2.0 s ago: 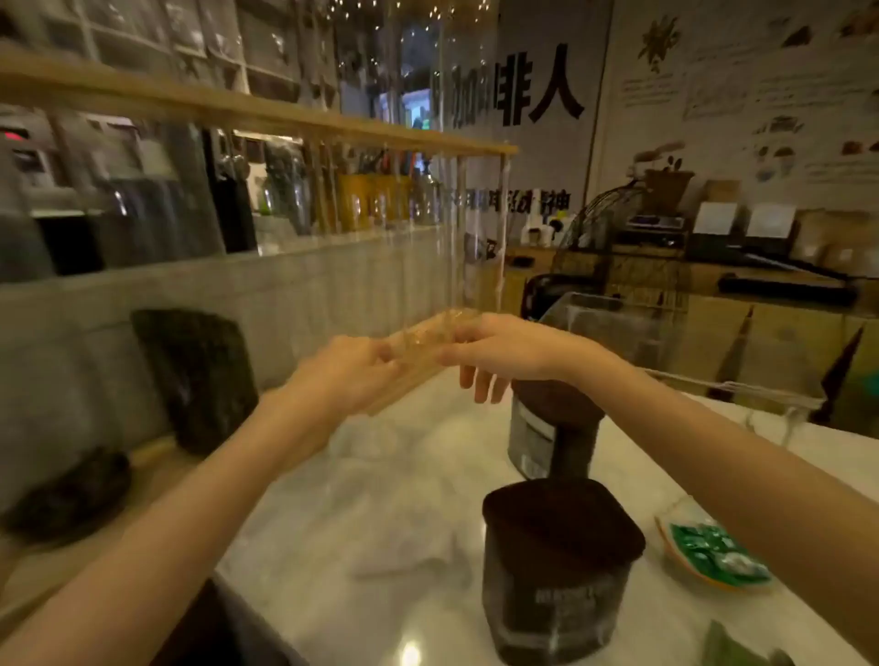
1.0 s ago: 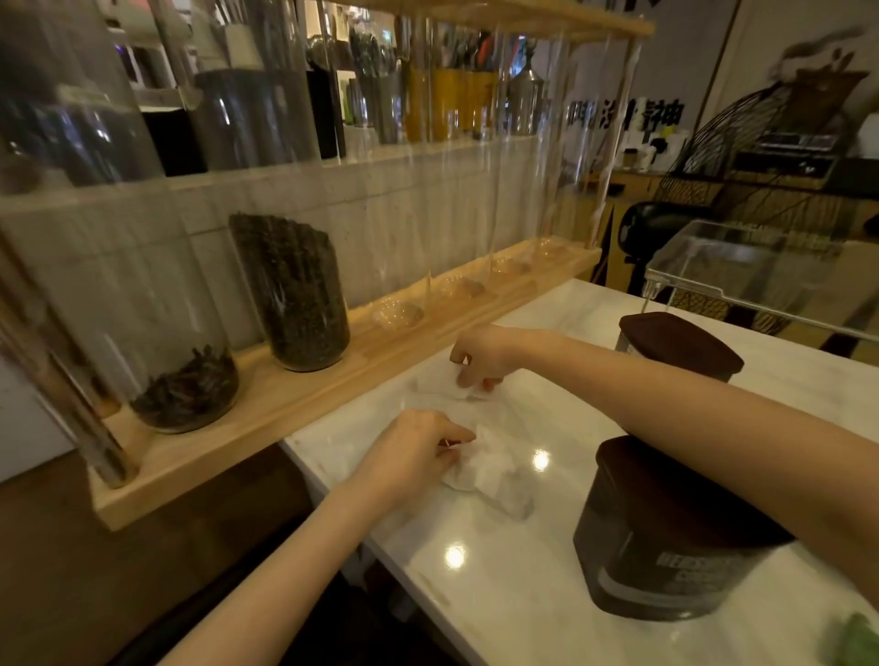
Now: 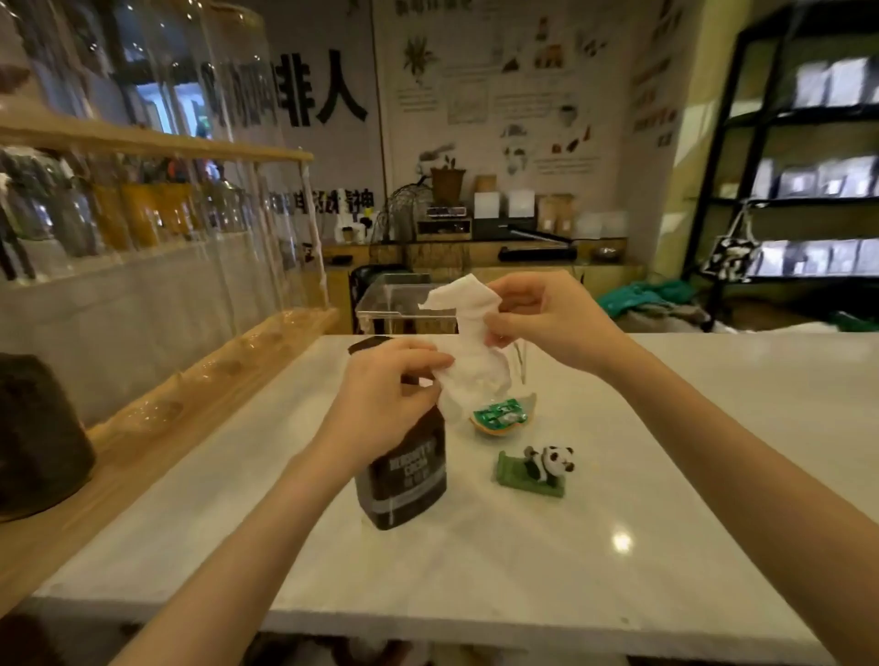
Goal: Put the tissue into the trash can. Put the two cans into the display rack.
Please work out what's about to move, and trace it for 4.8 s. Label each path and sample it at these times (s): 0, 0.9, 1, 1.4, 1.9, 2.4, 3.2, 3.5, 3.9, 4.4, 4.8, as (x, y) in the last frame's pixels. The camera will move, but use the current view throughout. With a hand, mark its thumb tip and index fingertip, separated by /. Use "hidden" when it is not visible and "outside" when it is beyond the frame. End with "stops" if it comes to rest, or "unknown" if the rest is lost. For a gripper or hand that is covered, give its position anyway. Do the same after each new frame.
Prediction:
white tissue: (474, 380) outside outside outside outside outside hidden hidden hidden hidden hidden
white tissue: (468, 309) outside outside outside outside outside hidden hidden hidden hidden hidden
brown Hershey's cocoa can: (404, 460) (404, 460) (404, 460) (404, 460) (404, 460) (404, 460) (404, 460) (404, 460) (403, 457) (401, 383) (395, 259)
left hand: (441, 378)/(455, 349) outside outside outside outside outside (546, 532)/(520, 472) (416, 492)/(348, 417) (399, 506)/(371, 442) (395, 420)/(373, 371) (403, 281)/(371, 250)
right hand: (485, 321)/(468, 301) outside outside outside outside outside (632, 536)/(613, 516) (474, 467)/(467, 425) (425, 456)/(423, 424) (428, 366)/(425, 351) (422, 243)/(426, 241)

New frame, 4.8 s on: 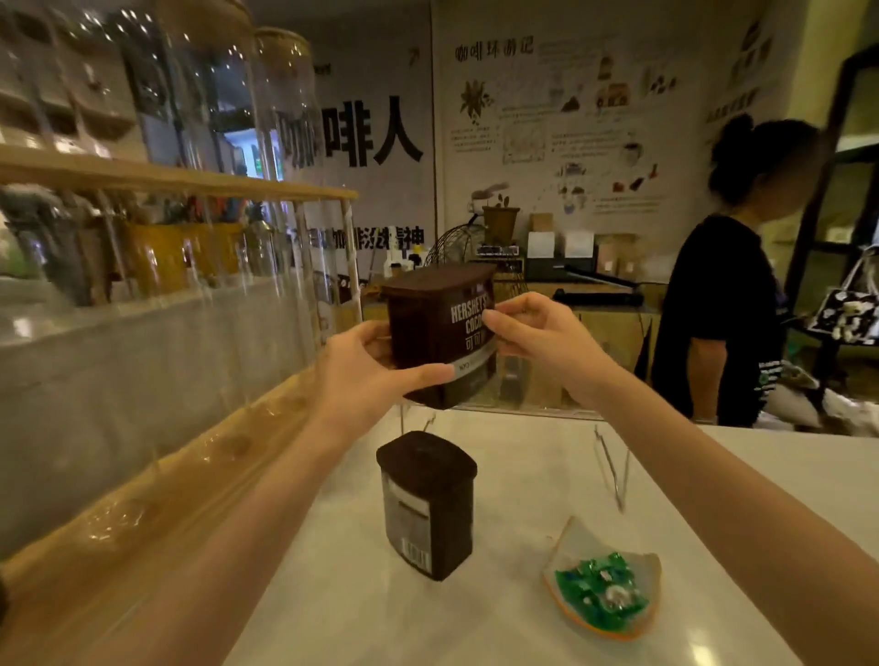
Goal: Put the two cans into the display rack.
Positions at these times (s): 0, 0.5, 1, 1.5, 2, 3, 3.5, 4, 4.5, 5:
brown Hershey's cocoa can: (442, 335) (446, 310) (442, 328) (440, 327) stops
brown Hershey's cocoa can: (427, 504) (427, 504) (427, 504) (427, 504) (427, 504) (420, 492) (463, 344) (493, 331) stops
left hand: (452, 376)/(409, 322) (469, 328)/(427, 307) (460, 343)/(420, 325) (452, 343)/(417, 328) (424, 380)/(430, 363) (440, 499)/(398, 412) (464, 342)/(441, 283) (491, 324)/(488, 306) (491, 318)/(484, 305) (489, 312)/(479, 309)
right hand: (483, 314)/(487, 310) (475, 294)/(473, 288) (467, 324)/(469, 320) (467, 347)/(459, 335) (473, 424)/(452, 400) (432, 515)/(426, 468) (470, 357)/(468, 322) (495, 342)/(499, 319) (493, 341)/(504, 323) (501, 348)/(512, 340)

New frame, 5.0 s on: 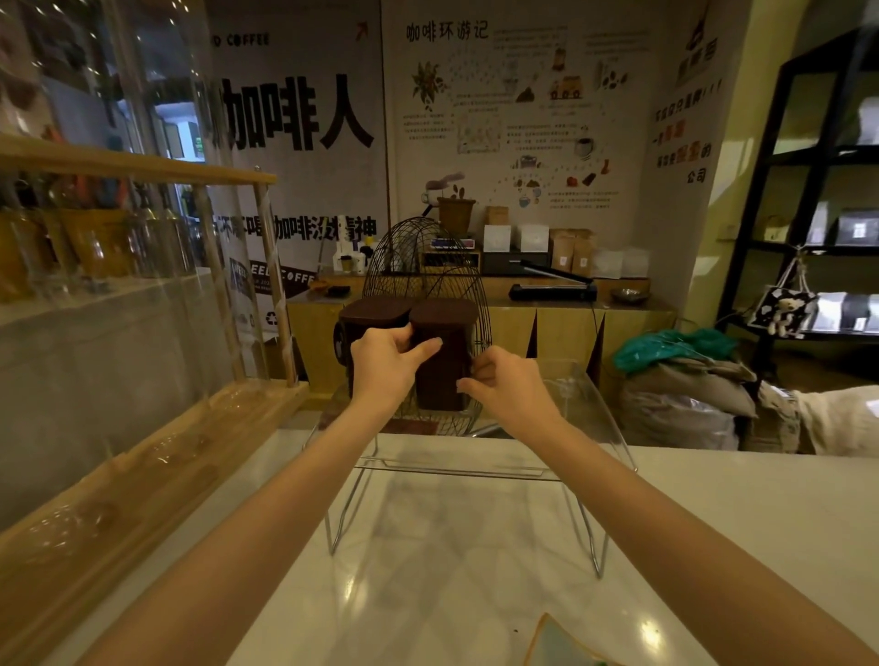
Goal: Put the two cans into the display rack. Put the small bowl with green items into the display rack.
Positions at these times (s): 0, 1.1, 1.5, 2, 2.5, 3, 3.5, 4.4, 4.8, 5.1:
small orange-rimmed bowl with green items: (566, 650) (566, 650) outside (576, 661) (591, 468) (562, 379) (553, 381) stops
left hand: (439, 337)/(428, 330) (531, 603)/(524, 515) outside/(517, 651) outside (553, 491)/(568, 504) (546, 376)/(546, 393) (539, 380)/(539, 390) (547, 386)/(533, 371) outside/(648, 572) outside
right hand: (455, 380)/(469, 367) outside/(581, 607) outside/(606, 642) (655, 634)/(618, 630) (658, 419)/(625, 427) (603, 333)/(594, 347) (585, 339)/(576, 350) (622, 407)/(608, 402) outside/(671, 572) outside

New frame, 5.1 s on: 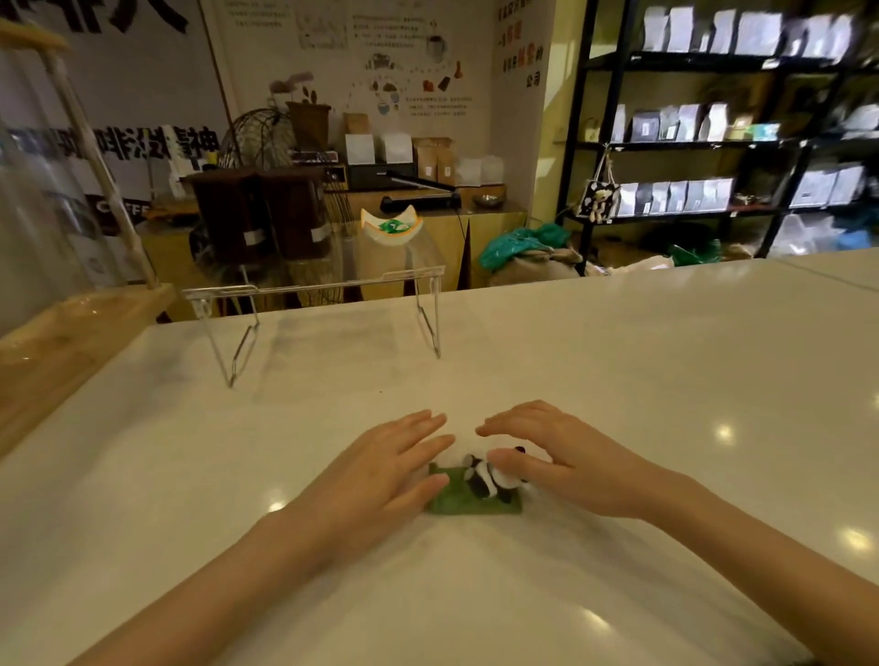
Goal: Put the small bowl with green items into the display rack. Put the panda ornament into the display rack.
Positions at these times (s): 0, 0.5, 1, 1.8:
panda ornament on green base: (481, 485) (486, 478) (453, 345) (410, 250)
left hand: (447, 481)/(465, 426) (454, 513)/(467, 466) (417, 353)/(436, 328) (386, 248)/(390, 233)
right hand: (484, 447)/(464, 423) (491, 484)/(478, 436) (464, 340)/(455, 309) (413, 238)/(419, 217)

